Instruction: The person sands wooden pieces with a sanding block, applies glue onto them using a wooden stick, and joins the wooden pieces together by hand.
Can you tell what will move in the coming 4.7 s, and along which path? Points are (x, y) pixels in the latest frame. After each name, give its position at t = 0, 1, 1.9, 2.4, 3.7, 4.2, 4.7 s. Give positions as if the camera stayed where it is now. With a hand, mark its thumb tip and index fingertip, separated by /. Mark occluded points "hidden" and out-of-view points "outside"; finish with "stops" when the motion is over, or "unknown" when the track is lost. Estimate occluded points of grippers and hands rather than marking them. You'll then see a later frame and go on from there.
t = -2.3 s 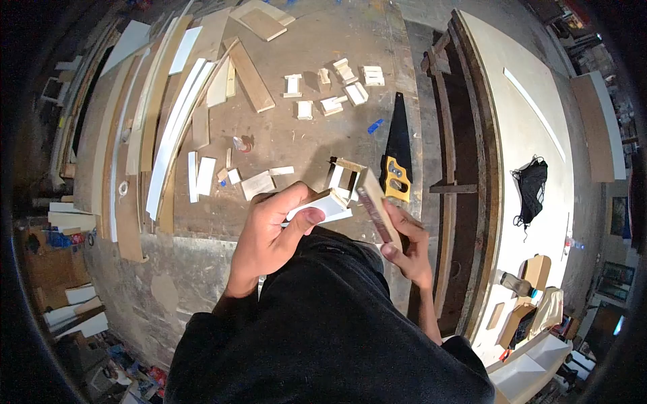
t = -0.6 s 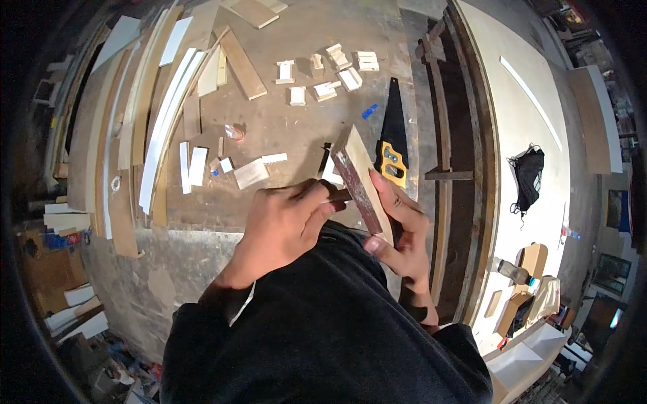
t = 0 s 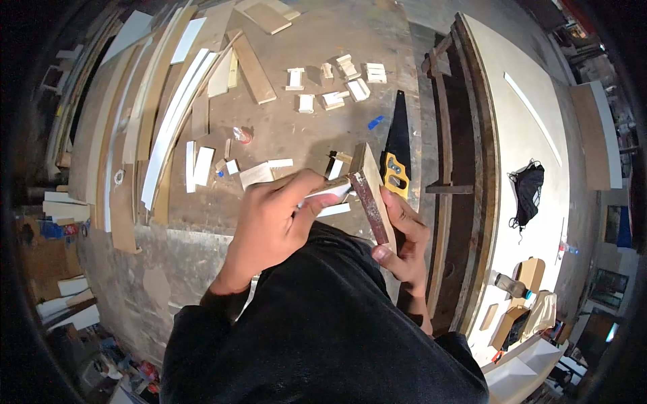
small plywood strip with one white face: (328, 191) (309, 215) (156, 203) (125, 228) (128, 235) (137, 232) (130, 244)
wooden sanding block: (372, 198) (347, 208) (224, 202) (174, 180) (156, 214) (181, 227) (182, 238)
left hand: (324, 196)/(322, 185) (318, 215)/(316, 213) (150, 203)/(156, 214) (117, 228)/(133, 245) (121, 206)/(143, 239) (129, 209)/(148, 240) (120, 221)/(142, 253)
right hand: (371, 250)/(383, 189) (345, 271)/(360, 202) (221, 242)/(230, 193) (178, 220)/(176, 172) (160, 259)/(157, 212) (181, 271)/(188, 225) (188, 285)/(188, 243)

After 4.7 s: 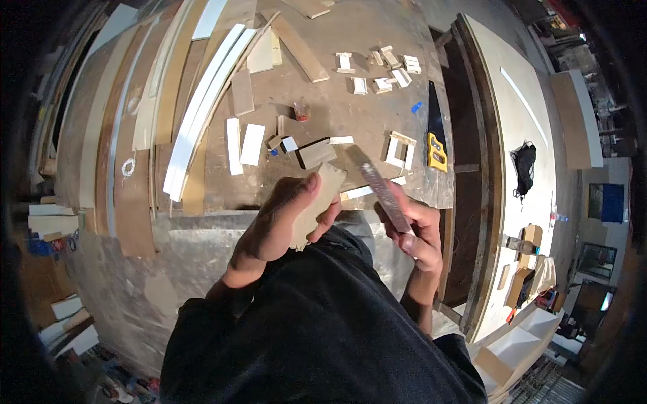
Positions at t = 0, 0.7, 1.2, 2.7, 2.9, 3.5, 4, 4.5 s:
small plywood strip with one white face: (318, 205) (304, 226) (325, 219) (308, 217) (328, 220) (311, 219) (298, 200) (280, 162)
wooden sanding block: (380, 190) (362, 219) (365, 201) (390, 195) (368, 193) (362, 191) (354, 186) (363, 163)
left hand: (313, 168)/(329, 217) (294, 223)/(318, 237) (320, 223)/(337, 218) (302, 198)/(314, 229) (328, 202)/(326, 234) (318, 188)/(328, 203) (295, 164)/(306, 211) (269, 138)/(293, 143)
right hand: (398, 242)/(388, 195) (384, 286)/(368, 219) (361, 273)/(360, 202) (411, 248)/(403, 189) (386, 254)/(378, 188) (386, 245)/(372, 189) (365, 238)/(358, 179) (367, 210)/(373, 157)

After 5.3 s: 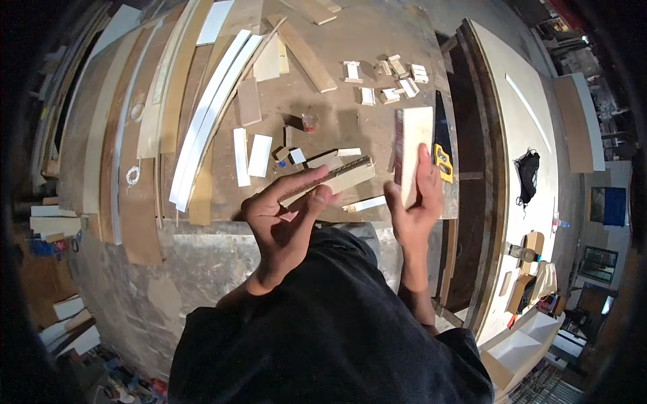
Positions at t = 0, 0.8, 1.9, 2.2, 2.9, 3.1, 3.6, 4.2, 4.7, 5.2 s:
small plywood strip with one white face: (334, 181) (330, 171) (324, 209) (324, 211) (328, 212) (329, 221) (348, 236) (334, 228) (329, 217) (309, 196)
wooden sanding block: (413, 154) (395, 176) (380, 193) (383, 202) (380, 224) (390, 226) (387, 221) (378, 215) (395, 215) (384, 192)
left hand: (322, 186)/(321, 167) (323, 177)/(320, 157) (328, 213)/(327, 198) (323, 214)/(323, 198) (311, 216)/(312, 199) (312, 227)/(314, 210) (345, 240)/(337, 225) (335, 231)/(329, 216) (322, 221)/(318, 207) (300, 200)/(298, 190)
right hand: (385, 185)/(421, 147) (373, 209)/(401, 172) (371, 251)/(393, 193) (379, 261)/(387, 205) (379, 274)/(388, 224) (382, 274)/(392, 223) (382, 280)/(399, 225) (377, 280)/(399, 224) (380, 258)/(396, 214) (380, 213)/(391, 188)

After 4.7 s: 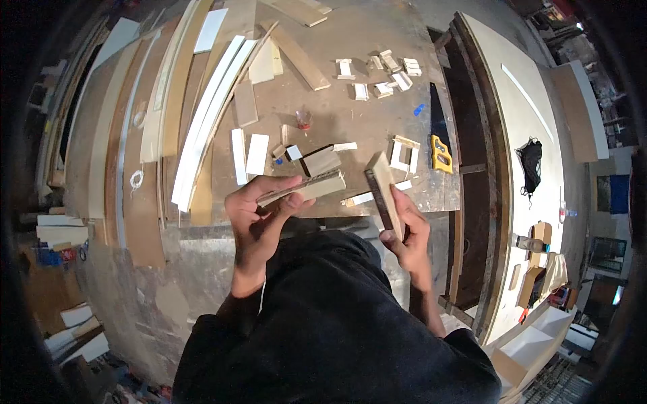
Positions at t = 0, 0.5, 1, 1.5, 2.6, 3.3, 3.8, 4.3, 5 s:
small plywood strip with one white face: (306, 189) (291, 175) (312, 192) (333, 181) (280, 118) (293, 117) (293, 115) (277, 117) (284, 107)
wooden sanding block: (384, 196) (377, 179) (364, 122) stops
wooden glue stick: (302, 118) (302, 118) (302, 118) (302, 118) (311, 117) (310, 117) (316, 115) (325, 96) (335, 96)
left hand: (298, 193)/(296, 181) (282, 179)/(281, 170) (306, 198)/(305, 194) (326, 182)/(328, 181) (303, 131)/(280, 116) (309, 118)/(299, 110) (311, 119)/(299, 106) (272, 113)/(287, 116) (273, 95)/(302, 103)
right hand: (369, 238)/(383, 192) (372, 198)/(383, 173) (367, 135)/(377, 120) (357, 133)/(356, 132) (310, 111)/(315, 112) (310, 111)/(315, 117) (325, 105)/(324, 112) (337, 88)/(332, 96) (353, 83)/(347, 91)

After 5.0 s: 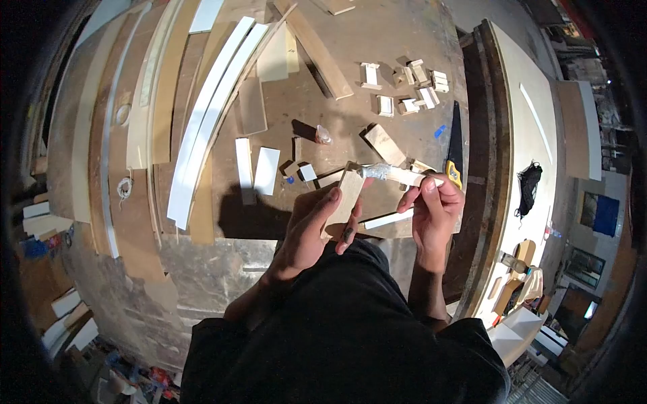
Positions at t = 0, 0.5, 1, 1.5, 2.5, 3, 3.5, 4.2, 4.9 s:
small plywood strip with one white face: (344, 200) (349, 233) (375, 230) (379, 233) (372, 229) (367, 230) (365, 237) (375, 234) (370, 242)
wooden glue stick: (398, 176) (426, 230) (424, 237) (406, 254) (395, 251) (400, 244) (392, 234) (383, 246) (386, 236)
left hand: (333, 188)/(363, 189) (332, 220)/(372, 217) (377, 247)/(378, 209) (385, 257)/(379, 219) (376, 245)/(363, 208) (368, 240)/(358, 204) (374, 253)/(362, 213) stops
right hand: (430, 180)/(418, 184) (438, 245)/(451, 234) (439, 267)/(441, 247) (430, 281)/(434, 272) (409, 277)/(416, 266) (444, 252)/(422, 266) (420, 260)/(407, 242) (402, 268)/(407, 252) (406, 261)/(410, 247)

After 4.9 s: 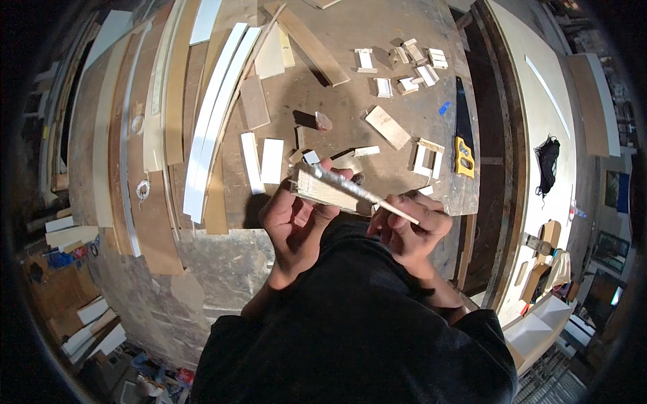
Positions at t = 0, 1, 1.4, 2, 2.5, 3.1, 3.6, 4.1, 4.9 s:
small plywood strip with one white face: (332, 193) (332, 191) (330, 196) (314, 188) (331, 199) (329, 217) (312, 252) (324, 272) (318, 277)
wooden glue stick: (358, 192) (351, 214) (351, 196) (395, 194) (396, 250) (399, 272) (407, 266) (407, 278) (412, 272)
left hand: (335, 206)/(318, 162) (334, 215)/(317, 168) (334, 211)/(319, 168) (303, 200)/(307, 154) (305, 193)/(333, 161) (297, 217)/(332, 182) (314, 273)/(298, 218) (334, 288)/(281, 256) (334, 291)/(292, 260)
right hand: (381, 217)/(382, 201) (375, 232)/(378, 212) (379, 218)/(374, 200) (419, 211)/(402, 200) (411, 262)/(421, 244) (422, 289)/(431, 269) (434, 285)/(439, 277) (424, 315)/(430, 288) (421, 310)/(433, 288)

